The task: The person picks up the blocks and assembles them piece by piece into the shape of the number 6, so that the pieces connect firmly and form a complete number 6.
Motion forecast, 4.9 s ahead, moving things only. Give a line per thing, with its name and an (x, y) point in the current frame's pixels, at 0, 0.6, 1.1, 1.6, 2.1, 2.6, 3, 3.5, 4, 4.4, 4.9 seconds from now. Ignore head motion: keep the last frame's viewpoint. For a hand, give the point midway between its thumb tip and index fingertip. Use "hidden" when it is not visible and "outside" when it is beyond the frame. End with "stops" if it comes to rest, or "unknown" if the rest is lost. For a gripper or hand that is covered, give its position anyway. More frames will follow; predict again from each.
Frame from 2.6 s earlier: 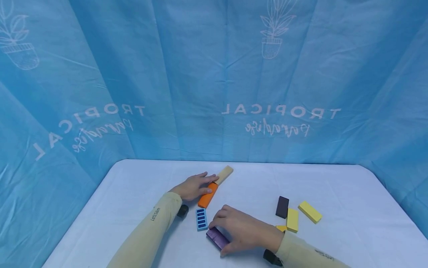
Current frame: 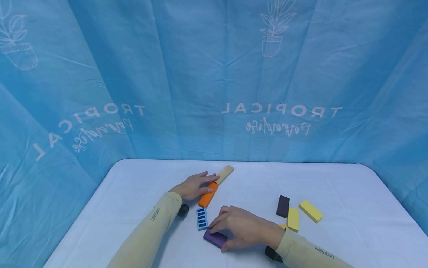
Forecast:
right hand: (210, 240) (212, 238) (227, 227) (244, 215) (260, 203) (271, 199) (275, 199) (276, 202) stops

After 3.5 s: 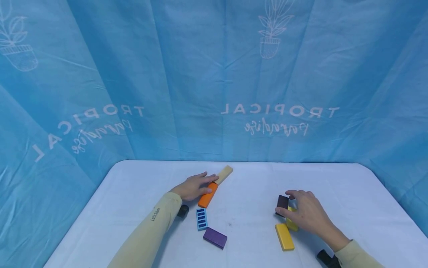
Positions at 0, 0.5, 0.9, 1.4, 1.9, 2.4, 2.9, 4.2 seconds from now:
dark brown block: (282, 205) (282, 205) (282, 205) (282, 204) (281, 204) (274, 205) (266, 210) (246, 234)
right hand: (275, 202) (275, 204) (275, 204) (275, 204) (273, 203) (266, 205) (258, 209) (236, 234)

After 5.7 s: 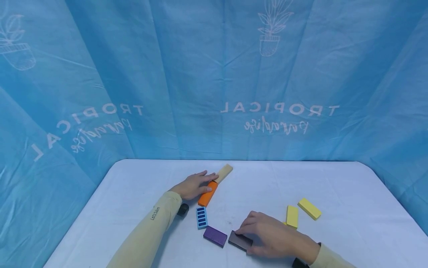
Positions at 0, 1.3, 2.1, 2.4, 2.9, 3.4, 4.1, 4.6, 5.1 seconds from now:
right hand: (235, 241) (242, 239) (241, 239) (240, 238) (242, 232) (254, 220) (274, 209) (281, 209) (283, 215)

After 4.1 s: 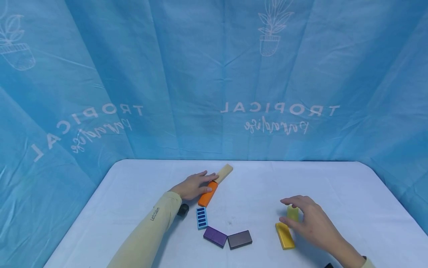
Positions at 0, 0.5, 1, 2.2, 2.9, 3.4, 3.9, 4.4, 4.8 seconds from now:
pale yellow block: (293, 215) (293, 215) (292, 216) (291, 215) (291, 212) (287, 210) (279, 208) (272, 209) (264, 211)
right hand: (274, 209) (281, 209) (283, 215) (284, 215) (283, 212) (278, 210) (272, 208) (265, 208) (257, 210)

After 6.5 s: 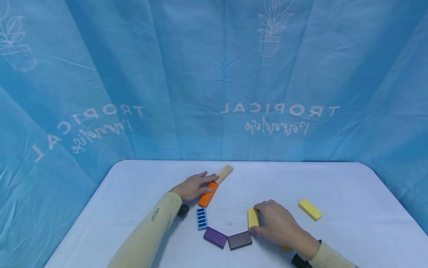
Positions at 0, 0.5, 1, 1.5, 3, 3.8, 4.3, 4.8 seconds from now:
right hand: (247, 220) (248, 220) (249, 222) (251, 220) (287, 201) (296, 205) (300, 211) (299, 211)

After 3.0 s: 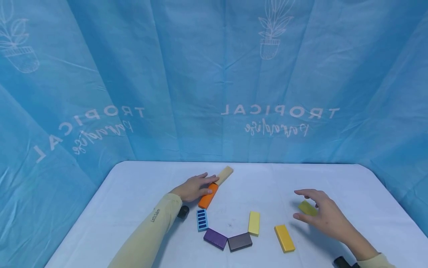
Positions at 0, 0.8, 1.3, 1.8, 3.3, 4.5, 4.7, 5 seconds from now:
pale yellow block: (309, 210) (309, 210) (310, 211) (311, 212) (298, 207) (269, 202) (265, 201) (261, 201)
right hand: (287, 202) (297, 207) (300, 212) (299, 212) (289, 207) (262, 201) (258, 201) (253, 200)

